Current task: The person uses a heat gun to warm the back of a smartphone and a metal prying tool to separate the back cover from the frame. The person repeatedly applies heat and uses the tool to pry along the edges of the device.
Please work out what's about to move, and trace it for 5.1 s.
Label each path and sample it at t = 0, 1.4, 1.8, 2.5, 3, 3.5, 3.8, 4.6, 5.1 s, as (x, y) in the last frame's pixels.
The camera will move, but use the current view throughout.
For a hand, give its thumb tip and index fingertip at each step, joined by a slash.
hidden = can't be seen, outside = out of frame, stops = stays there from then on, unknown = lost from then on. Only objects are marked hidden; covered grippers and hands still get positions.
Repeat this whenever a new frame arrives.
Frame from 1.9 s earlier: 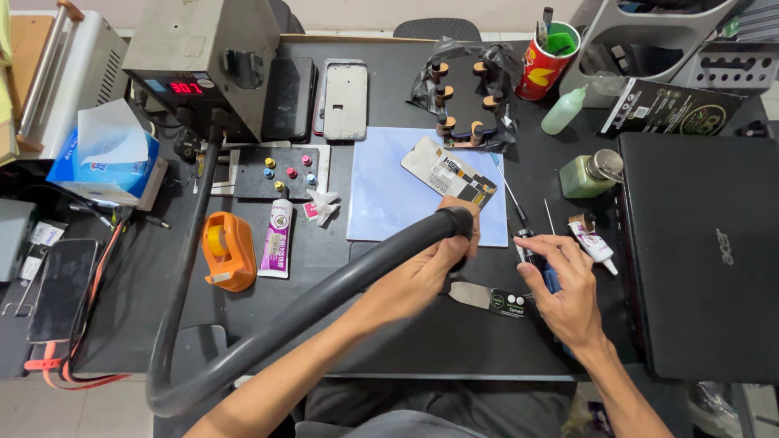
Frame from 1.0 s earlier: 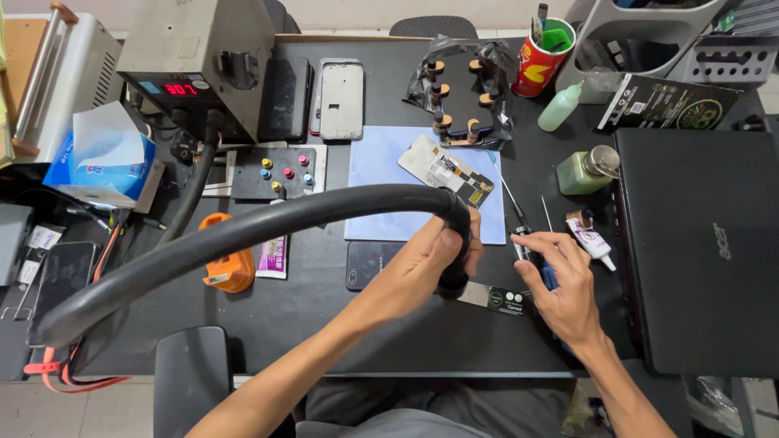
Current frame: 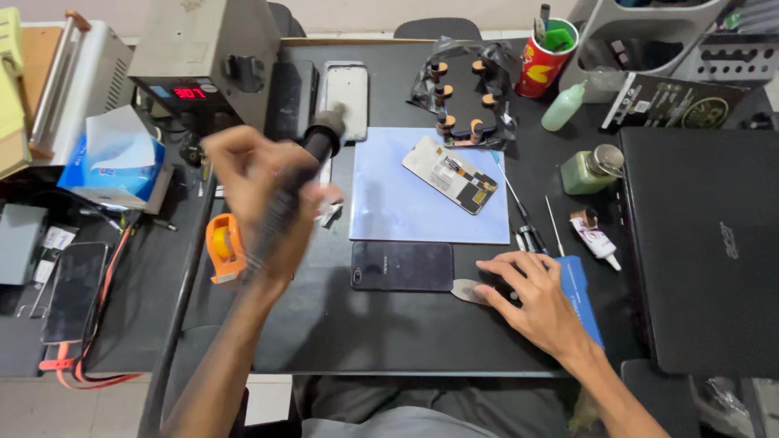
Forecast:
black heat gun handpiece with hose: (298, 174) (241, 84) stops
left hand: (335, 178)/(299, 162) (236, 127)/(283, 106) (350, 67)/(373, 67) (305, 229)/(293, 188) (387, 298)/(382, 238) stops
right hand: (480, 293)/(483, 268) (489, 292)/(490, 266) (482, 299)/(486, 268) (479, 311)/(482, 277) (480, 310)/(483, 285) (476, 313)/(482, 289) (473, 315)/(480, 291) (476, 312)/(477, 284) (476, 302)/(472, 276)

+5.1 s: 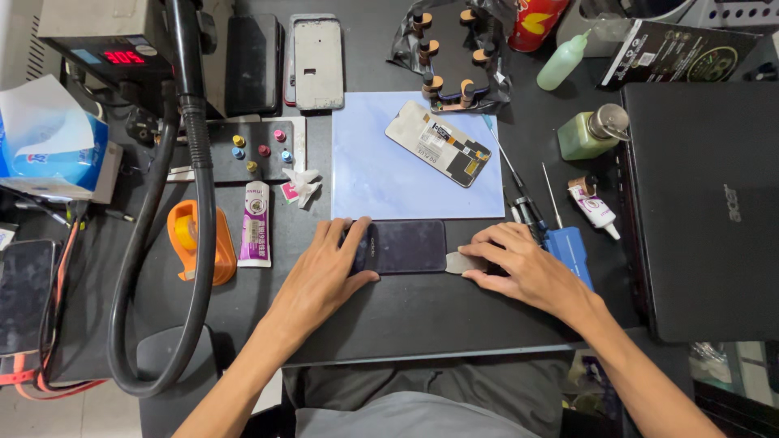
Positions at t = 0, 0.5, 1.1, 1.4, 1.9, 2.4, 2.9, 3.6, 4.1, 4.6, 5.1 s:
flat metal prying tool with black label: (472, 264) (472, 260) (472, 280) (479, 284) (482, 289) (475, 283) (475, 272) (475, 272) (473, 267) stops
right hand: (470, 279)/(465, 253) (469, 275)/(462, 250) (455, 290)/(462, 262) (466, 302)/(479, 261) (477, 304)/(488, 276) (469, 274)/(468, 292) (468, 263)/(473, 280) (466, 264)/(473, 281) (464, 261)/(471, 273) stops

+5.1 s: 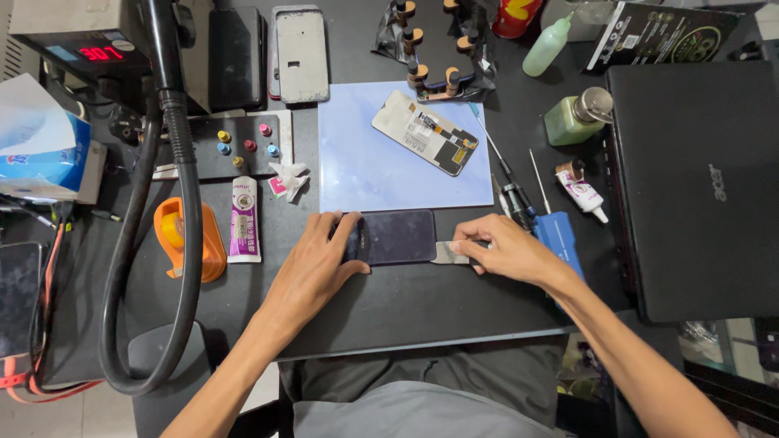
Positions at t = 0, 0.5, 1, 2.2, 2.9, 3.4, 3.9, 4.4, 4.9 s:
black heat gun handpiece with hose: (164, 44) (164, 44) (164, 44) (164, 44) (164, 44) (164, 44) (159, 37) outside (324, 161)
flat metal prying tool with black label: (464, 253) (461, 262) (454, 268) (458, 272) (452, 277) (455, 282) stops
left hand: (366, 271)/(357, 214) (367, 270)/(356, 214) (366, 269)/(355, 215) (370, 267)/(347, 212) (368, 267)/(351, 214) (367, 235)/(345, 205) (179, 90)/(159, 65) outside (246, 121)/(306, 108)
right hand: (452, 247)/(462, 259) (449, 250)/(455, 267) (443, 255)/(449, 271) (453, 263)/(459, 281) (445, 265)/(449, 286) (458, 259)/(481, 267) (462, 241)/(473, 240) (471, 227)/(481, 228) (504, 212)/(500, 221)

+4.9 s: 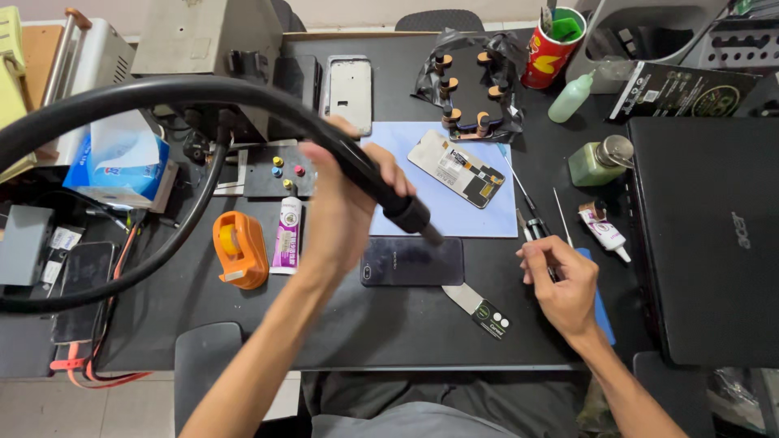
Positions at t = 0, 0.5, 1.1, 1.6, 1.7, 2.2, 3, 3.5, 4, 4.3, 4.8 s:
black heat gun handpiece with hose: (375, 185) (426, 256) (416, 233) (391, 233) (394, 236) (423, 240) (416, 242) (364, 226) (368, 228) (409, 253) (425, 270)
left hand: (310, 150)/(357, 142) (481, 251)/(446, 272) (462, 256)/(416, 265) (420, 277)/(375, 268) (426, 279)/(381, 270) (478, 257)/(433, 271) (464, 276)/(417, 270) (397, 273)/(360, 272) (404, 274)/(366, 265) (449, 286)/(402, 271) (467, 295)/(420, 281)
right hand: (527, 246)/(523, 254) (513, 257)/(515, 258) (511, 261)/(513, 261) (510, 262)/(514, 263) (510, 262)/(514, 264) (506, 264)/(513, 264) (504, 266)/(511, 266) (505, 267)/(511, 267) (506, 267)/(512, 267) (500, 270)/(508, 268) (499, 272)/(506, 270)

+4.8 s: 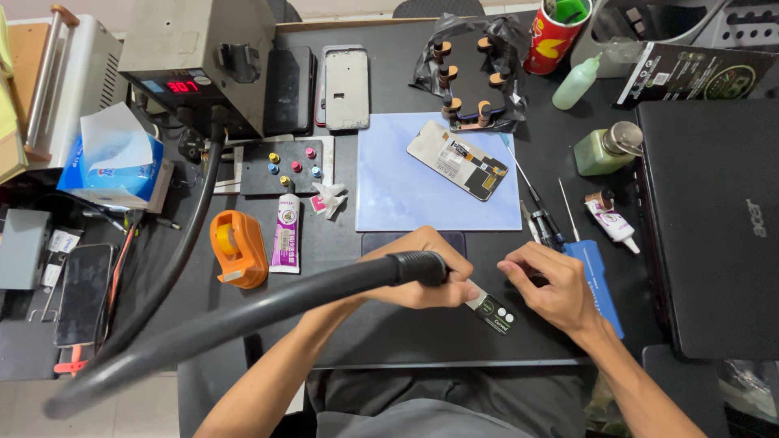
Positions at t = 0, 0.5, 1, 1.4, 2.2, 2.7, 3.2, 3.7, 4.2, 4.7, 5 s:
black heat gun handpiece with hose: (426, 268) (382, 243) (355, 238) (410, 257) (389, 243) (354, 235) (401, 254) (408, 258) (360, 240) (398, 249) (418, 255)
left hand: (470, 292)/(422, 278) (418, 282)/(372, 260) (389, 281)/(348, 254) (447, 283)/(401, 270) (427, 280)/(383, 260) (385, 282)/(347, 262) (442, 284)/(399, 271) (447, 291)/(404, 273) (394, 284)/(353, 262) (436, 288)/(392, 268) (468, 284)/(424, 275)

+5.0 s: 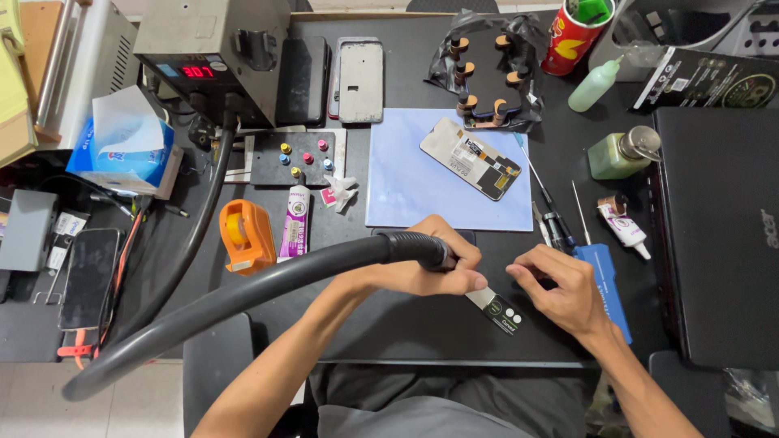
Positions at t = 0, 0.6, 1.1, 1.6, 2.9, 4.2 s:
black heat gun handpiece with hose: (430, 252) (389, 243) (377, 238) (426, 254) (409, 251) (416, 188)
left hand: (480, 284)/(435, 273) (423, 284)/(382, 260) (409, 280)/(370, 254) (473, 287)/(433, 278) (444, 287)/(402, 268) (460, 220)/(439, 206)
right hand: (512, 270)/(519, 266) (512, 268)/(520, 266) (512, 268)/(519, 266) (510, 270)/(519, 268) (511, 270)/(518, 268) (482, 266)/(452, 291)

